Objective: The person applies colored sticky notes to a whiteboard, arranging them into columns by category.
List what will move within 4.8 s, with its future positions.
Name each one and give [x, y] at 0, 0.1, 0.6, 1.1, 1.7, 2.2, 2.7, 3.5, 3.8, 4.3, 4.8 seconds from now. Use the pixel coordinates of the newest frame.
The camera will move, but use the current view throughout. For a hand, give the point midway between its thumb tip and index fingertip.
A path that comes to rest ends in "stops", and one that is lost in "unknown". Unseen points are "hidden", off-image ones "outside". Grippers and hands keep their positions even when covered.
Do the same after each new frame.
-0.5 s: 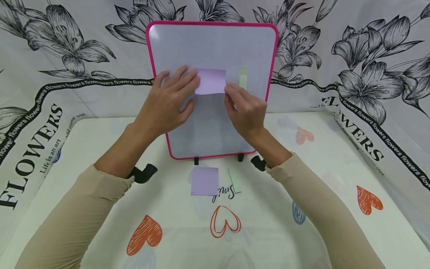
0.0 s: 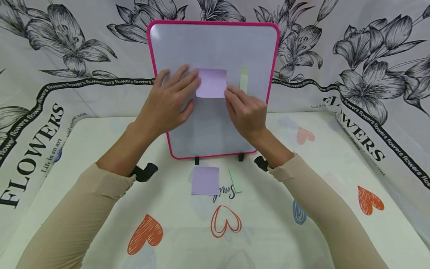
right hand: [221, 92] [220, 92] [204, 95] [205, 89] [211, 90] [211, 94] [212, 106] [215, 149] [213, 171] [212, 184] [210, 186]

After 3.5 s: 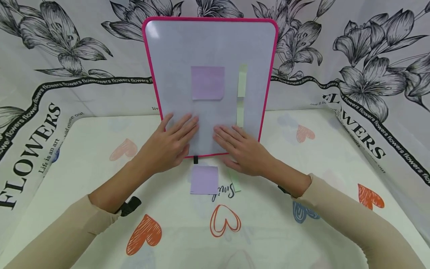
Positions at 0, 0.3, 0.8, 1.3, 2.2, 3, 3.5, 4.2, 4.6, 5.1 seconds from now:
purple square sticky note: [204, 180] [204, 180] [204, 180] [204, 180] [204, 179] [204, 178] [206, 174] [207, 151] [206, 135] [205, 121]
left hand: [188, 136] [188, 154] [187, 174] [185, 178] [185, 179] [185, 179] [185, 179] [186, 179] [187, 179] [188, 160]
right hand: [213, 149] [211, 170] [211, 184] [209, 185] [209, 186] [211, 184] [213, 173] [213, 152] [213, 138] [212, 125]

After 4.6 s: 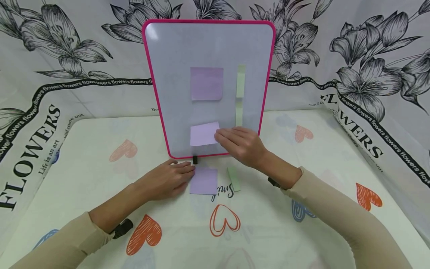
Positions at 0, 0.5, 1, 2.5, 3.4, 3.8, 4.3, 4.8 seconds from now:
purple square sticky note: [205, 134] [204, 121] [205, 115] [206, 118] [204, 119] [205, 117] stops
left hand: [186, 179] [187, 160] [174, 124] [185, 124] stops
right hand: [212, 138] [211, 125] [212, 120] [210, 123] [199, 122] [204, 122] [212, 122] [215, 122]

